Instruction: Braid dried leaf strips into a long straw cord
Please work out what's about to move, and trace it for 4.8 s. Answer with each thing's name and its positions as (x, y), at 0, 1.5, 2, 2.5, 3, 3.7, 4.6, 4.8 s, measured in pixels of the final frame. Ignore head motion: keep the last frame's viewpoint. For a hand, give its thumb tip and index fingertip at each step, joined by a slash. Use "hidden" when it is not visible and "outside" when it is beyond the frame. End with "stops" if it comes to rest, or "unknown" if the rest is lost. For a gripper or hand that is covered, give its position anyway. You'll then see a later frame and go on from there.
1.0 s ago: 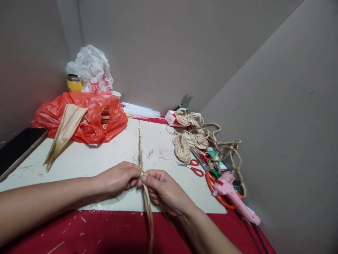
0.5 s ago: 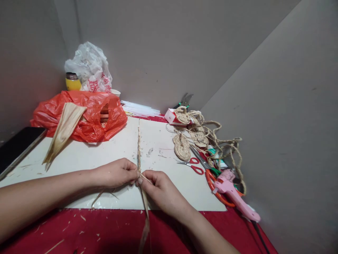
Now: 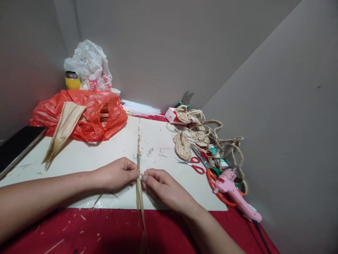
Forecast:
braided straw cord: (139, 161) (138, 164) (136, 166) (140, 172) (143, 166) stops
left hand: (141, 176)/(134, 185) (136, 183)/(133, 189) (127, 199)/(133, 191) (128, 181)/(131, 176) (141, 177)/(140, 191) (146, 182)/(143, 192) (155, 183)/(152, 193) (156, 185)/(149, 196)
right hand: (142, 176)/(146, 188) (138, 178)/(146, 189) (134, 182)/(147, 190) (137, 187)/(138, 189) (141, 183)/(141, 192) (149, 185)/(153, 200) (154, 170)/(149, 170) (143, 179)/(142, 190)

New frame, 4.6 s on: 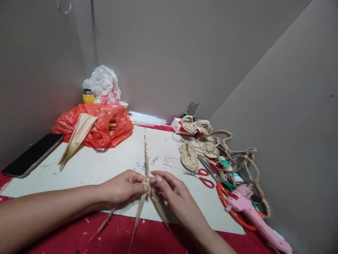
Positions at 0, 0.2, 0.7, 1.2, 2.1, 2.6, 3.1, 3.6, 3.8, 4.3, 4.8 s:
left hand: (156, 188)/(152, 198) (156, 189)/(150, 201) (147, 192)/(142, 202) (133, 228)/(145, 208) (145, 187)/(146, 198) (148, 190)/(148, 197) (148, 187)/(148, 198) (151, 184)/(151, 199) (152, 188)/(148, 191) (152, 187)/(150, 192) (153, 190)/(151, 192)
right hand: (155, 175)/(152, 176) (145, 184)/(143, 196) (146, 187)/(155, 203) (146, 185)/(146, 199) (146, 187)/(148, 201) (145, 191)/(143, 205) (146, 188)/(144, 204) (143, 205)/(142, 216) (135, 225)/(142, 239) (151, 187)/(151, 199) (153, 193)/(150, 196)

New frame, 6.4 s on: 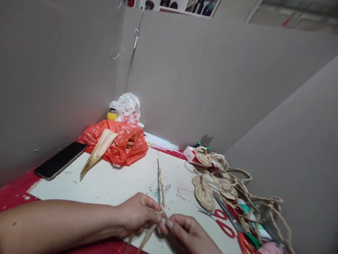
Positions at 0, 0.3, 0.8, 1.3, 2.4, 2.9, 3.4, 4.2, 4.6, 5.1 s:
wide dried corn husk: (99, 150) (99, 150) (99, 150) (99, 150) (99, 150) (103, 144) (162, 223) (168, 252) (156, 253) (152, 251)
left hand: (164, 224)/(166, 222) (163, 222)/(165, 222) (163, 222)/(165, 222) (166, 221)/(165, 228) (162, 229)/(162, 221) (163, 219)/(160, 215) unknown
right hand: (165, 219)/(163, 235) (169, 215)/(174, 236) (184, 195)/(180, 206) (164, 203)/(165, 215) (117, 143)/(118, 147) (111, 133)/(113, 136) (170, 230)/(169, 223) (171, 244)/(173, 244) (156, 232)/(160, 248) (157, 237)/outside

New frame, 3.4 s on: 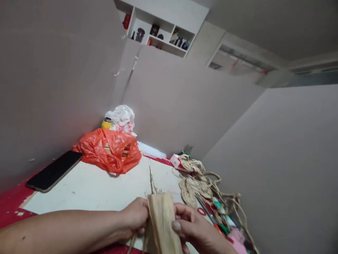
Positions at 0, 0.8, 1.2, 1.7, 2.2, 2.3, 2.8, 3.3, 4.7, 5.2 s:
wide dried corn husk: (164, 222) (168, 250) (158, 253) (153, 253) outside outside outside outside outside (147, 253)
long corn husk strip: hidden hidden hidden hidden hidden hidden hidden hidden (230, 248) outside
right hand: (173, 225)/(170, 221) (172, 239)/(172, 241) (160, 231)/(162, 247) (159, 237)/(166, 252) (160, 239)/(160, 247) (161, 238)/(160, 246) (163, 238)/(162, 246) (160, 231)/(168, 246) (262, 211)/(266, 229) outside

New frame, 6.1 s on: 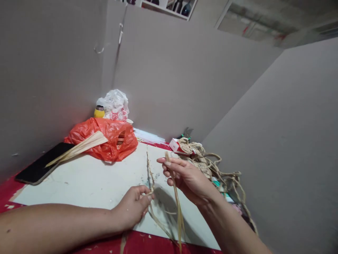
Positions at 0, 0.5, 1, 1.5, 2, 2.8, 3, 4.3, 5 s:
long corn husk strip: (177, 201) (136, 173) (97, 167) (103, 166) (112, 169) (111, 171) (108, 172) (181, 228) (151, 244)
left hand: (158, 195)/(152, 200) (157, 198)/(157, 201) (153, 204)/(161, 203) (154, 202)/(161, 204) (154, 200)/(162, 203) (154, 202)/(162, 203) (153, 202)/(162, 203) (154, 192)/(152, 199) (154, 190)/(152, 195)
right hand: (166, 163)/(160, 161) (128, 136)/(126, 141) (109, 139)/(113, 138) (112, 137)/(118, 136) (110, 139)/(116, 141) (111, 139)/(115, 140) (110, 140)/(114, 141) (165, 195)/(168, 200) (149, 214)/(149, 216)

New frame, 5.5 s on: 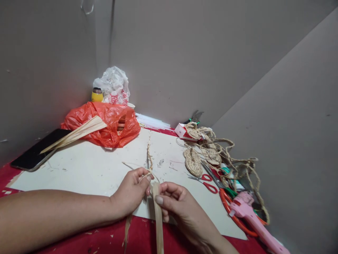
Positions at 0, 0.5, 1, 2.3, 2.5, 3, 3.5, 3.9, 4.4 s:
braided straw cord: (151, 161) (151, 161) (151, 160) (150, 168) (152, 170) (154, 171) (157, 170) stops
long corn husk strip: (158, 219) (149, 227) (169, 218) (96, 164) stops
thin corn husk strip: hidden hidden (139, 223) (189, 228) (199, 216) (179, 199) outside (195, 245) (223, 249)
left hand: (155, 175)/(152, 182) (154, 175)/(153, 181) (153, 175)/(152, 180) (159, 183)/(152, 189) (156, 189)/(156, 186) (154, 192)/(160, 193) (160, 192)/(165, 190) (161, 194)/(159, 191) (160, 194)/(158, 190)
right hand: (156, 198)/(156, 196) (142, 206)/(156, 207) (174, 185)/(174, 187) (156, 188)/(163, 191) (164, 166)/(177, 176) (158, 148)/(153, 136) (166, 190)/(163, 195) (166, 193)/(171, 202) (200, 179)/(188, 185)

